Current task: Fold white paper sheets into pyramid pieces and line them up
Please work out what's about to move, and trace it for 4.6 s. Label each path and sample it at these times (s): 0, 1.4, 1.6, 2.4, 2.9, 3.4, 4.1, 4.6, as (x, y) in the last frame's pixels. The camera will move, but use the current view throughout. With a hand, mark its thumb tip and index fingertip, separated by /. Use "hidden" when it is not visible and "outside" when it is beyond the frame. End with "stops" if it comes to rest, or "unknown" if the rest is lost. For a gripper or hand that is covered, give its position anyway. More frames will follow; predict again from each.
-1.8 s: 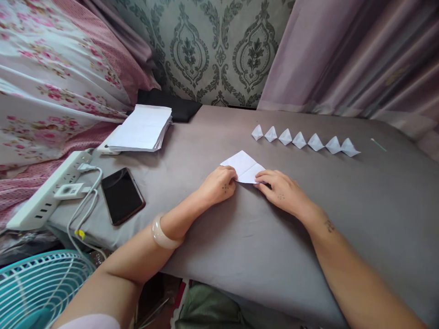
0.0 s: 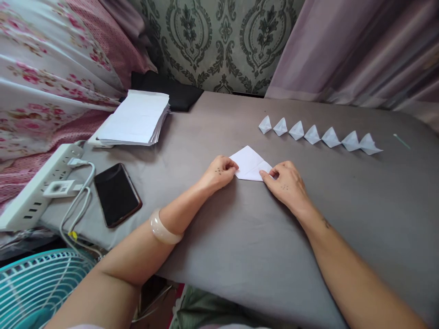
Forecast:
white folded paper sheet: (250, 164) (251, 164) (253, 163) (252, 166) (251, 167) (251, 173) (258, 170) (262, 171)
left hand: (234, 170)/(238, 171) (240, 176)/(254, 172) (241, 176)/(255, 171) (243, 175)/(238, 160) (233, 170)/(230, 168) (235, 191)/(244, 179) (252, 185)/(251, 186) (255, 179)/(247, 179)
right hand: (262, 172)/(269, 179) (271, 176)/(270, 173) (249, 186)/(247, 179) (254, 188)/(263, 182) (262, 175)/(264, 173) (260, 175)/(251, 173) (275, 190)/(254, 187) (279, 195)/(260, 194)

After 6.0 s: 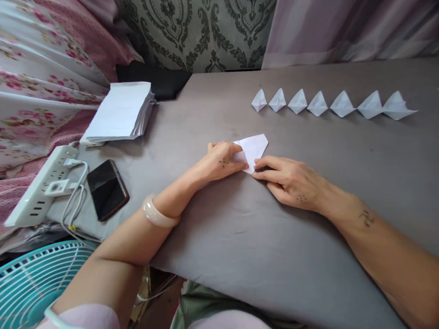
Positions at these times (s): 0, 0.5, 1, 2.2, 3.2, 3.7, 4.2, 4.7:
white folded paper sheet: (251, 152) (251, 151) (250, 152) (244, 152) (241, 154) (239, 156) (251, 151) (245, 152)
right hand: (270, 179)/(252, 180) (272, 178)/(250, 176) (267, 177)/(250, 180) (265, 171)/(254, 181) (261, 173)/(253, 178) (261, 174)/(250, 178) (251, 177)/(245, 176) (265, 154)/(252, 156)

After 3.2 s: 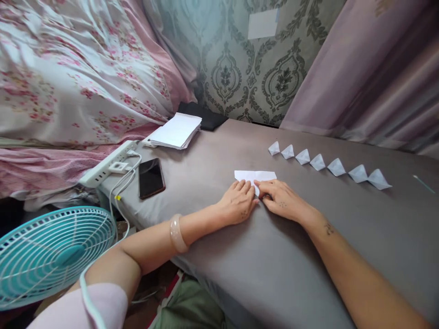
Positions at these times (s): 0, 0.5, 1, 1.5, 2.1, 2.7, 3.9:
left hand: (257, 200)/(253, 188) (255, 199)/(245, 183) (249, 183)/(251, 185) (260, 196)/(255, 193) (259, 195)/(253, 194) (255, 191)/(253, 192) (243, 175)/(243, 178)
right hand: (267, 198)/(260, 201) (266, 199)/(258, 200) (259, 199)/(254, 197) (272, 186)/(262, 185) (267, 176)/(261, 173) (258, 181)/(252, 181) (274, 185)/(265, 185)

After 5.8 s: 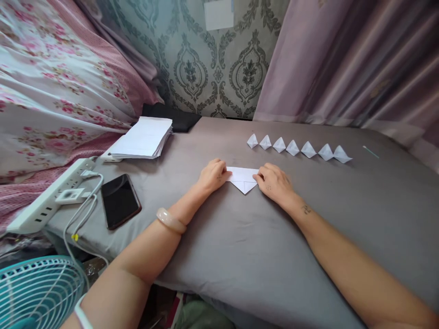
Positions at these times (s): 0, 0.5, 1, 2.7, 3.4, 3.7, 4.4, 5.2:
left hand: (230, 172)/(225, 173) (231, 170)/(226, 170) (233, 163)/(226, 160) (230, 177)/(224, 181) (229, 176)/(221, 182) (228, 176)/(219, 181) (226, 176)/(232, 174) (233, 181)/(248, 180)
right hand: (256, 176)/(258, 179) (258, 176)/(258, 161) (266, 168)/(262, 173) unknown

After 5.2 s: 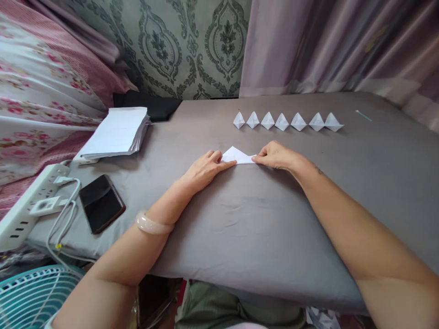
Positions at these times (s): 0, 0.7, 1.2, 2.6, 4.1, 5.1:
white folded paper sheet: (236, 156) (233, 156) (233, 157) (233, 156) (251, 175) (200, 159)
left hand: (220, 166)/(236, 162) (217, 166)/(236, 162) (213, 163)/(226, 161) (239, 176)/(226, 166) (240, 162)/(242, 158) (190, 134)/(195, 136)
right hand: (253, 162)/(263, 165) (254, 162)/(247, 164) (235, 174)/(236, 163) (251, 167)/(254, 168) (249, 171)/(247, 170) (201, 143)/(199, 132)

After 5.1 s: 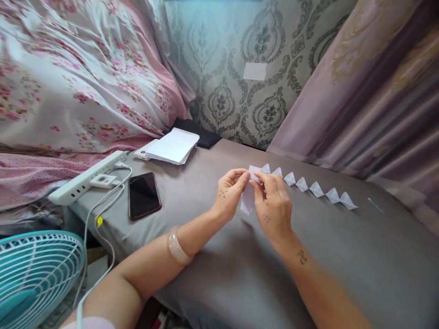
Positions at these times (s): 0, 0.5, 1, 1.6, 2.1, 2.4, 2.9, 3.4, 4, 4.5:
white folded paper sheet: (249, 192) (248, 195) (249, 197) (251, 199) (253, 200) (254, 202) (252, 202) (248, 198) (255, 198) (254, 207)
left hand: (251, 173)/(249, 174) (253, 176)/(253, 172) (256, 178)/(256, 174) (258, 181)/(259, 176) (259, 181)/(260, 177) (260, 181)/(261, 177) (260, 180)/(260, 179) (256, 173)/(258, 176) (253, 172)/(253, 173) (258, 177)/(255, 179)
right hand: (256, 182)/(254, 173) (256, 183)/(253, 173) (260, 182)/(255, 177) (260, 180)/(257, 178) (260, 178)/(258, 179) (260, 178)/(257, 178) (260, 179)/(256, 182) (255, 181)/(251, 193) (252, 182)/(252, 177) (253, 182)/(255, 192)

